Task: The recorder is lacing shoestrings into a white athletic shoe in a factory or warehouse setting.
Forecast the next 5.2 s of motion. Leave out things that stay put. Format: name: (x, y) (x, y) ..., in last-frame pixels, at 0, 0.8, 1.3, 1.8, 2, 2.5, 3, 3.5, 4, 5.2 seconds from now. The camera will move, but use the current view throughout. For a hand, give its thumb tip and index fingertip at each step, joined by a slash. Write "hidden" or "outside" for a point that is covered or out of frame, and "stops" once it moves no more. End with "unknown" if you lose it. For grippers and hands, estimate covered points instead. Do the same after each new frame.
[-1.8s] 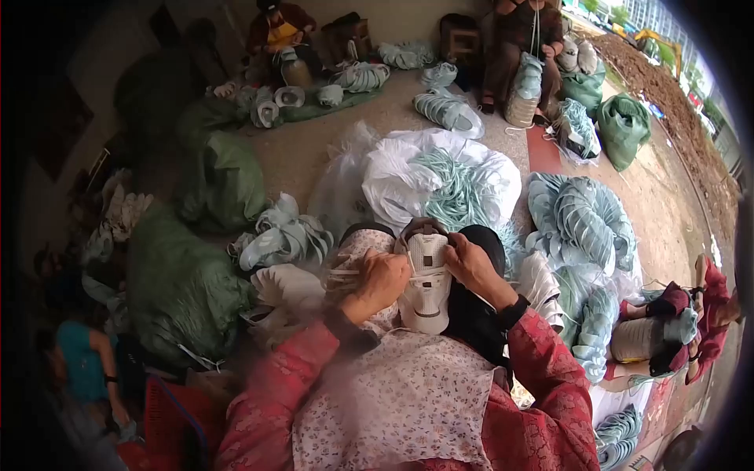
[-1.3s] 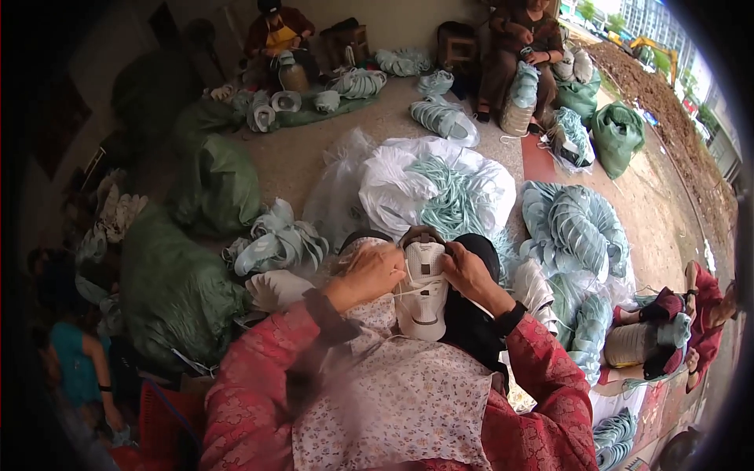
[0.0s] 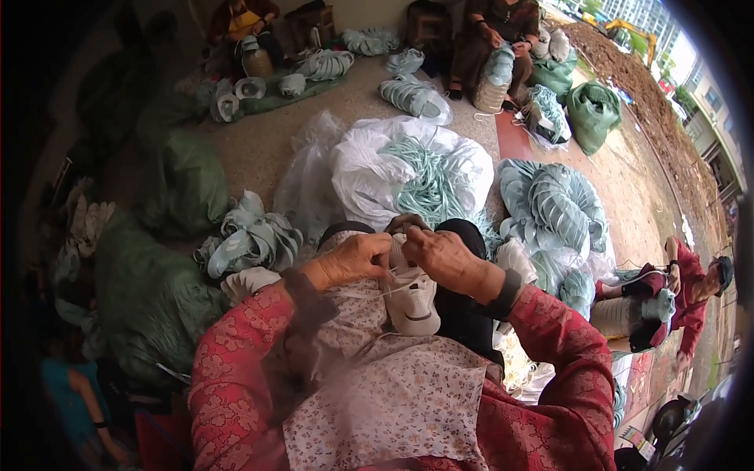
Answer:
white shoelace: (404, 283) (427, 268) (440, 253) (440, 260) (445, 263) (438, 295) (394, 277) (396, 274) (411, 273) (412, 274)
left hand: (390, 281)/(380, 265) (407, 301)/(399, 280) (395, 280)/(392, 276) (400, 283)/(407, 262) (434, 264)/(446, 235) (323, 235)/(344, 260) (114, 283)/(122, 283) (135, 275)/(142, 269) (386, 264)/(387, 257) (398, 261)/(396, 259)
right hand: (418, 263)/(410, 256) (458, 199)/(443, 211) (566, 199)/(563, 199) (616, 227)/(614, 228) (670, 216)/(666, 219) (571, 238)/(551, 236) (483, 267)/(470, 274) (609, 279)/(606, 270) (479, 255)/(477, 249) (429, 266)/(427, 262)

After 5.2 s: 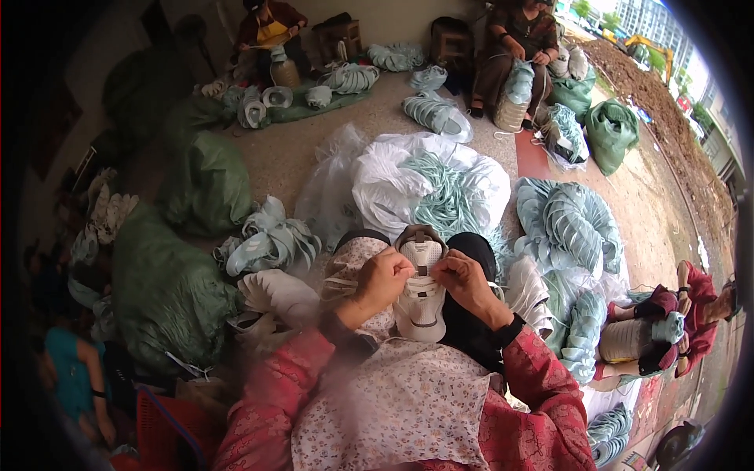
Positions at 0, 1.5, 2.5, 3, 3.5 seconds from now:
left hand: (408, 269)/(407, 267) (416, 274)/(424, 251) (411, 279)/(406, 271) (350, 247)/(348, 241) (251, 275)/(244, 269)
right hand: (438, 275)/(436, 271) (435, 277)/(433, 272) (431, 269)/(432, 270) (494, 244)/(489, 241) (581, 283)/(583, 282)

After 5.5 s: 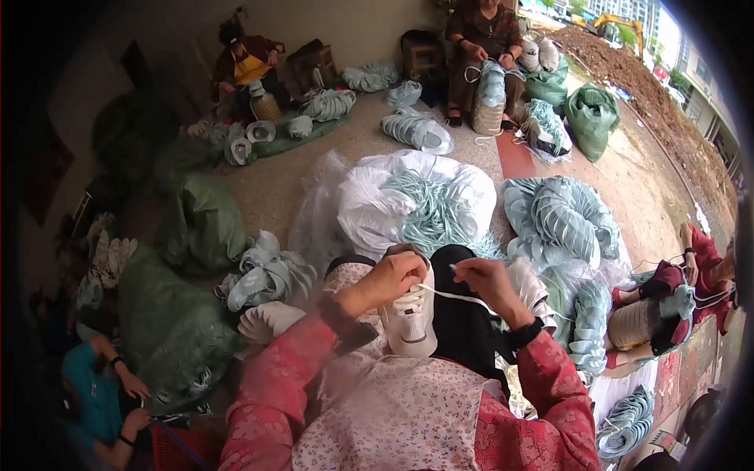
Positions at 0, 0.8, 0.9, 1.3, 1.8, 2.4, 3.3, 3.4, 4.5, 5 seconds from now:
white shoelace: (430, 292) (427, 294) (430, 296) (431, 296) (395, 274) (401, 291) (411, 290) (411, 290) (394, 289) (391, 290)
left hand: (420, 280)/(422, 274) (420, 285)/(421, 281) (419, 285)/(420, 281) (419, 286)/(419, 282) (303, 157)/(299, 155) (368, 314)/(381, 307) (393, 271)/(391, 262) (399, 271)/(399, 262) (332, 283)/(355, 278) (247, 316)/(254, 307)
right hand: (463, 275)/(458, 272) (435, 283)/(434, 279) (435, 285)/(430, 272) (433, 285)/(428, 269) (433, 280)/(430, 269) (441, 284)/(437, 277) (440, 284)/(446, 280) (440, 285)/(447, 281) (422, 265)/(427, 262) (533, 234)/(529, 251)

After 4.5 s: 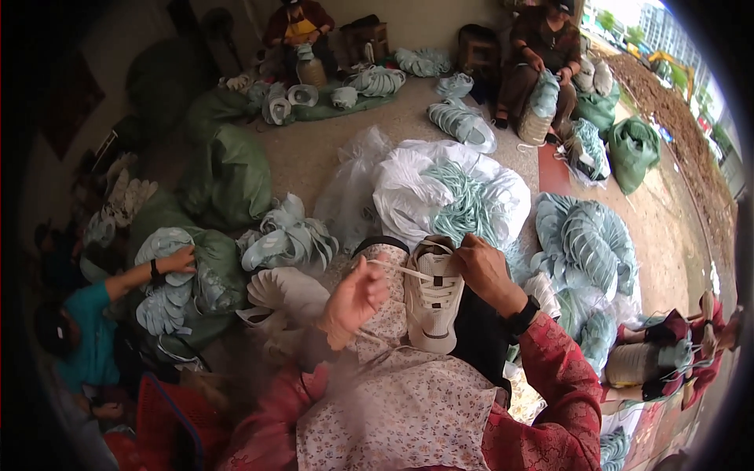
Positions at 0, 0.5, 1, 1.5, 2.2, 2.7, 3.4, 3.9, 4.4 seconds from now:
white shoelace: (424, 279) (422, 280) (421, 283) (421, 290) (424, 290) (427, 283) (440, 288) (457, 273) (456, 269)
left hand: (362, 261)/(386, 260) (263, 278)/(272, 270) (247, 260)/(255, 255) (404, 279)/(402, 280) (412, 278)/(408, 275) (415, 283)/(414, 270) (422, 292)/(415, 281) (412, 293)/(411, 284) (411, 290)/(421, 281)
right hand: (456, 260)/(460, 259) (570, 254)/(564, 270) (544, 311)/(543, 319) (432, 283)/(430, 284) (432, 297)/(426, 289) (433, 279)/(426, 272) (471, 222)/(463, 230) (554, 218)/(553, 220) (534, 227)/(526, 221)

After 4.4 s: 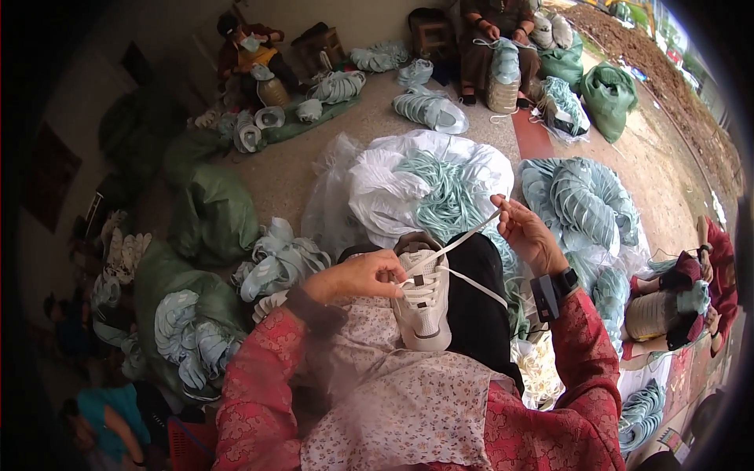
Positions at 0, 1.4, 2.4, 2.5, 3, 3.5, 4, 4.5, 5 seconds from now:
white shoelace: (436, 264) (455, 260) (438, 272) (427, 277) (411, 275) (411, 274) (406, 277) (437, 279) (438, 281)
left hand: (393, 294)/(403, 283) (458, 288)/(459, 282) (369, 280)/(363, 263) (381, 288)/(377, 272) (256, 279)/(269, 281) (252, 263)/(259, 256) (251, 269)/(262, 264) (413, 259)/(416, 253) (436, 267)/(438, 262)
right hand: (510, 202)/(501, 197) (551, 208)/(544, 206) (543, 234)/(539, 233) (524, 239)/(518, 241) (460, 267)/(457, 272) (457, 263)/(453, 270) (446, 267)/(449, 269) (451, 270)/(440, 252) (451, 270)/(450, 259)

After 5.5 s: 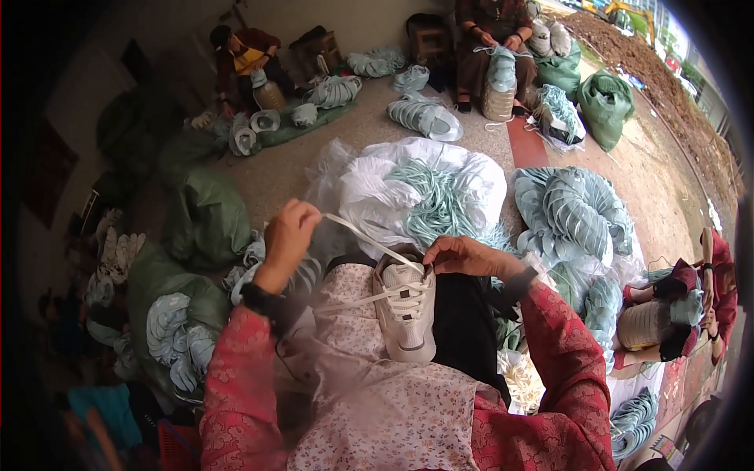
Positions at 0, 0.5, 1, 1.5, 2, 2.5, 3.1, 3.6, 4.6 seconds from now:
white shoelace: (398, 277) (402, 293) (405, 283) (402, 281) (400, 281) (395, 282) (378, 288) (386, 294) (409, 290)
left hand: (323, 220)/(319, 219) (376, 328)/(385, 317) (342, 267)/(358, 266) (311, 252)/(327, 255) (290, 267)/(296, 258) (267, 269)/(272, 261) (236, 265)/(244, 260) (349, 275)/(350, 275) (380, 286)/(377, 277)
right hand: (439, 276)/(434, 271) (442, 289)/(438, 282) (438, 277)/(440, 268) (437, 262)/(442, 275) (445, 255)/(448, 257) (457, 250)/(460, 254) (411, 277)/(407, 273) (402, 291)/(402, 285) (398, 282)/(395, 277)

